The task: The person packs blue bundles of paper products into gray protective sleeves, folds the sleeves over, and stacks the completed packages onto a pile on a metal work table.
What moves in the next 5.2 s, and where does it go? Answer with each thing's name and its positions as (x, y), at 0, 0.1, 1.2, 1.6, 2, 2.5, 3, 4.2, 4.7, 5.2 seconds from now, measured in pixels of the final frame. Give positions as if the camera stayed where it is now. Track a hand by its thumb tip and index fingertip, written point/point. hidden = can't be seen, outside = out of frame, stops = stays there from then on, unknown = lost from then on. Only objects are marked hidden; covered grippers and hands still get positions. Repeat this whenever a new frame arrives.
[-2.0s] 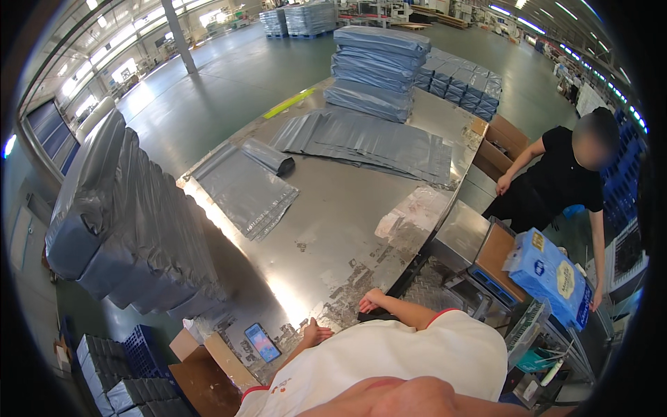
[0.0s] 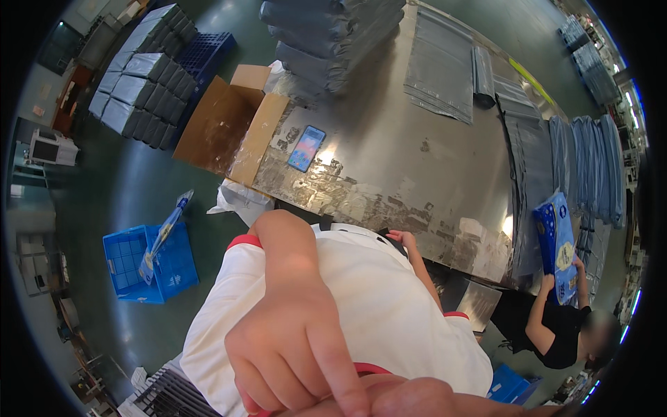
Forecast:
right hand: (397, 238)/(390, 231) (398, 238)/(390, 231) (396, 238)/(389, 231) (396, 239)/(388, 232) (395, 240)/(388, 233) (396, 239)/(389, 233) (395, 238)/(387, 233) (394, 240)/(387, 232) (394, 238)/(387, 233) (426, 251)/(428, 246)

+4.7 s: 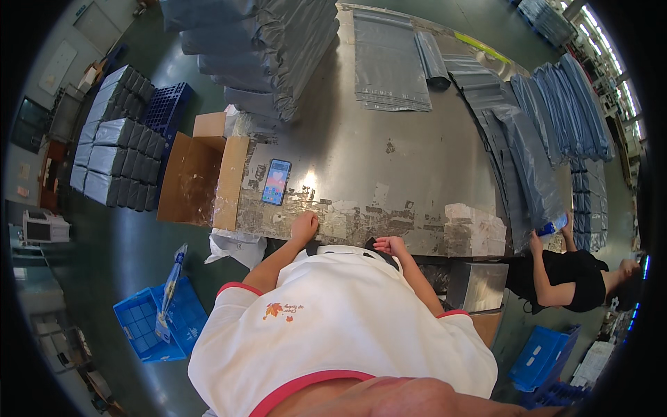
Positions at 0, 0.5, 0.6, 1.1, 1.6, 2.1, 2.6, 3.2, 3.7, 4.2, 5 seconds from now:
blue Manhua paper pack: hidden (484, 388) (484, 388) (491, 363) (482, 245) (450, 196) (457, 177) (422, 130) (385, 152) stops
gray plastic sleeve: (390, 62) (390, 62) (390, 62) (390, 62) (390, 62) (390, 62) (390, 62) (390, 62) (390, 62) (388, 47) (390, 65)
left hand: (315, 218)/(315, 219) (311, 218)/(311, 218) (307, 217)/(307, 217) (308, 216)/(308, 217) (330, 212)/(332, 213) (395, 215)/(393, 212) (420, 184)/(419, 184) (387, 188)/(372, 157) (346, 155)/(346, 155) (364, 86)/(366, 79) (355, 111)/(353, 114)
right hand: (384, 243)/(376, 240) (419, 246)/(420, 240) (442, 259)/(448, 252) (476, 302)/(478, 302) (452, 166)/(453, 163) (465, 230)/(460, 235) (462, 196)/(447, 195) (440, 171)/(426, 168) (423, 150)/(423, 161) (414, 89)/(416, 89) (416, 132)/(418, 135)

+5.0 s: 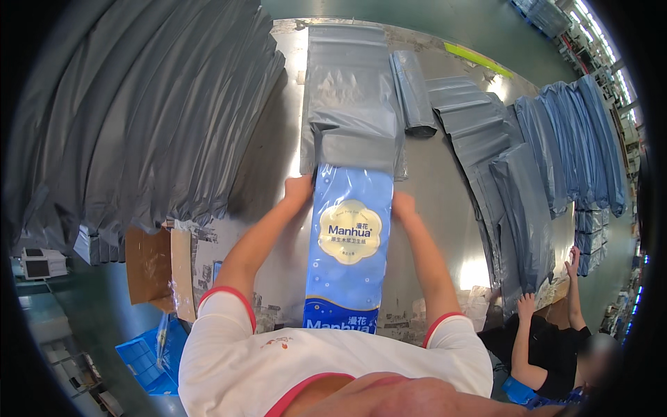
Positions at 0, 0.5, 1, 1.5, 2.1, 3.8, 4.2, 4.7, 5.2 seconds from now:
gray plastic sleeve: (353, 115) (342, 243) (327, 242) (331, 250) (329, 270) (330, 255) (330, 255) (330, 255) (340, 229)
left hand: (310, 181)/(308, 183) (314, 318)/(315, 313) (293, 288)/(292, 289) (293, 312)/(296, 309) (294, 319)/(296, 310) (170, 273)/(166, 263) (137, 276)/(130, 272) (154, 286)/(148, 279) (297, 302)/(309, 297)
right hand: (390, 199)/(392, 200) (349, 342)/(347, 337) (362, 293)/(355, 302) (361, 301)/(358, 298) (370, 311)/(373, 306) (384, 328)/(382, 321) (390, 324)/(391, 313) (396, 314)/(399, 302) (371, 316)/(358, 309)

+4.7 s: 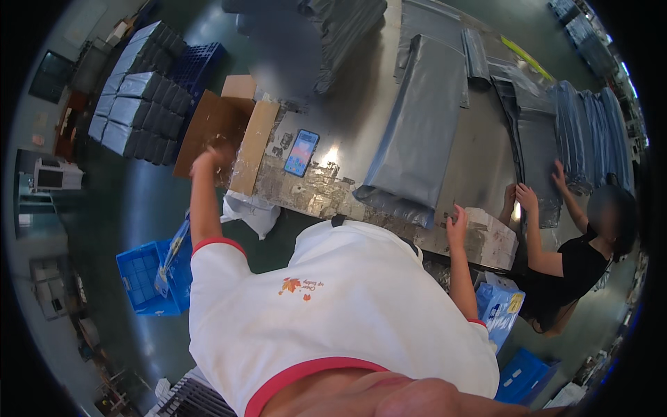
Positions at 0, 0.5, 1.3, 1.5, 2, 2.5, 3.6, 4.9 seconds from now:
gray plastic sleeve: (421, 127) (425, 123) (436, 120) (434, 124) (431, 123) (423, 115) (409, 99) outside
left hand: (224, 145)/(218, 139) (370, 183)/(382, 182) (368, 196)/(389, 187) (379, 191)/(399, 188) (368, 187)/(379, 187) (369, 159)/(369, 166) (376, 139)/(371, 128) unknown
right hand: (450, 219)/(456, 204) (432, 213)/(422, 203) (449, 214)/(448, 209) (454, 224)/(447, 214) (452, 211)/(449, 204) (443, 182)/(440, 187) (439, 164)/(430, 154) unknown

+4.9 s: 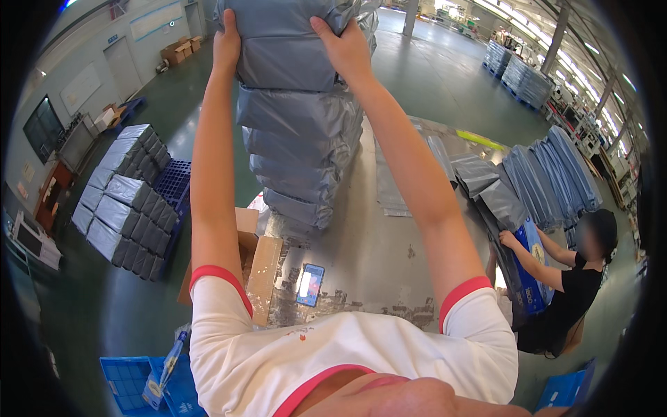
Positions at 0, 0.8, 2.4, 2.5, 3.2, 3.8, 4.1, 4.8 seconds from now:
stack of flat gray sleeves: (394, 182) (394, 182) (403, 213) (402, 213) (398, 217) (397, 221) stops
left hand: (229, 12)/(227, 22) (358, 310)/(359, 313) (353, 298)/(354, 313) (358, 297)/(357, 310) (371, 273)/(376, 275) (374, 288)/(378, 290) (361, 294)/(365, 295) (345, 306)/(351, 311)
right hand: (315, 25)/(336, 23) (401, 306)/(400, 303) (381, 291)/(381, 280) (382, 293)/(383, 280) (413, 273)/(412, 275) (422, 285)/(423, 288) (424, 294)/(424, 293) (415, 309)/(405, 317)

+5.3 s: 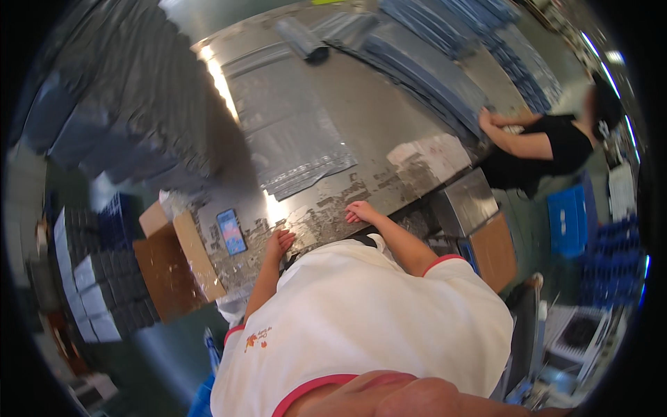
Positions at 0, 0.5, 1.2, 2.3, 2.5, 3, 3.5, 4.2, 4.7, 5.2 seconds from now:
blue Manhua paper pack: hidden hidden hidden (553, 350) (553, 350) (553, 350) (553, 350) (553, 350) (475, 249) (463, 242)
left hand: (278, 229)/(288, 231) (275, 229)/(285, 230) (274, 229)/(285, 232) (274, 230)/(285, 232) (274, 230)/(285, 232) (275, 230)/(286, 232) (275, 229)/(286, 232) (278, 231)/(288, 234) (281, 230)/(290, 233) (246, 242)/(221, 244)
right hand: (350, 205)/(346, 211) (367, 205)/(362, 211) (371, 201)/(362, 215) (371, 202)/(362, 216) (371, 202)/(362, 216) (372, 203)/(363, 216) (372, 203)/(363, 216) (430, 212)/(433, 205) (473, 211)/(479, 203) (463, 199)/(466, 184)

